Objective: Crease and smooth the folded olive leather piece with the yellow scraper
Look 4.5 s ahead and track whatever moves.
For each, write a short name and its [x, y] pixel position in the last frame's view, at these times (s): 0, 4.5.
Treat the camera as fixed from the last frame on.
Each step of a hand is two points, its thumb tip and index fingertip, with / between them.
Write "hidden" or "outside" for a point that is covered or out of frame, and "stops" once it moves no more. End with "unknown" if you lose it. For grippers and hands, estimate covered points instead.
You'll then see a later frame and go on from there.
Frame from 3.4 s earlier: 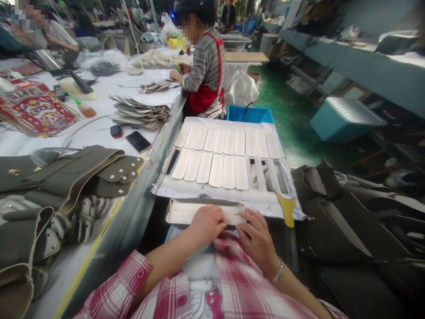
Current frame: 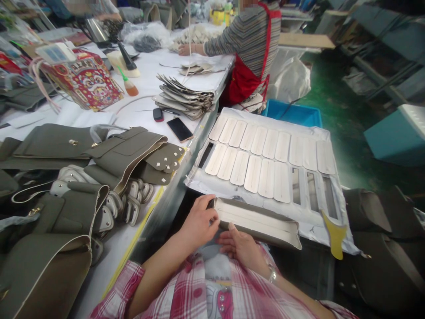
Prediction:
olive leather bag body with cream base panel: [256, 225] [264, 233]
left hand: [216, 219]/[216, 222] [213, 207]/[221, 200]

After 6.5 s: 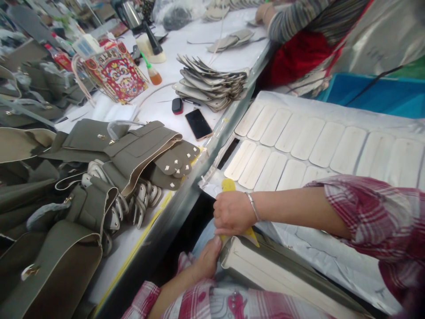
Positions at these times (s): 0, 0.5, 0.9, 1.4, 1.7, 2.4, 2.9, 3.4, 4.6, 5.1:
olive leather bag body with cream base panel: [289, 284] [289, 291] [289, 302] [277, 293] [290, 304] [293, 300] [278, 291] hidden [291, 301] [302, 309]
yellow plastic scraper: [236, 217] [247, 226] [268, 250] outside outside outside outside outside hidden outside
left hand: [217, 238]/[228, 248] [221, 233]/[228, 244] [232, 231]/[245, 232] [244, 247]/[252, 241] [274, 267]/[282, 260] [402, 315]/outside [362, 301]/[333, 303] unknown
right hand: [216, 234]/[225, 225] [221, 229]/[231, 226] [240, 232]/[249, 237] outside/[393, 303] [398, 312]/outside [378, 297]/[376, 312] [369, 298]/[368, 312] outside unknown

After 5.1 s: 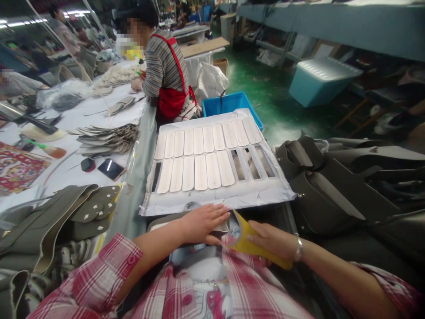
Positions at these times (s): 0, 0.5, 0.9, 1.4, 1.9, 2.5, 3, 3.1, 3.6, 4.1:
olive leather bag body with cream base panel: [189, 227] [186, 229] [185, 228] [185, 225] [183, 225] [179, 226] [182, 228] stops
yellow plastic scraper: [258, 243] [249, 236] [242, 232] [240, 228] [238, 228] [228, 234] [259, 214] [248, 204] [234, 188] [239, 188]
left hand: [222, 246]/[229, 215] [217, 241]/[220, 210] [227, 255]/[222, 203] [229, 247]/[220, 201] [223, 248]/[218, 201] [207, 228]/[214, 201] [217, 245]/[213, 209] [216, 242]/[216, 213] stops

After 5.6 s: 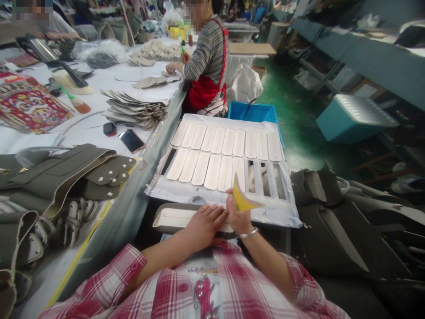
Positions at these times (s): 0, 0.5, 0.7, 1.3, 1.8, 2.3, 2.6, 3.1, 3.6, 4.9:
yellow plastic scraper: hidden [267, 214] [261, 218] [253, 198] [208, 201] [170, 239] [143, 251] [141, 238] [157, 232] [183, 231]
left hand: [226, 243]/[228, 212] [225, 242]/[230, 215] [224, 242]/[229, 215] [226, 242]/[229, 213] [137, 210]/[147, 200] [143, 209]/[160, 203] [133, 206]/[156, 204] [148, 202]/[164, 200] [155, 202]/[167, 201] [147, 209]/[159, 201]

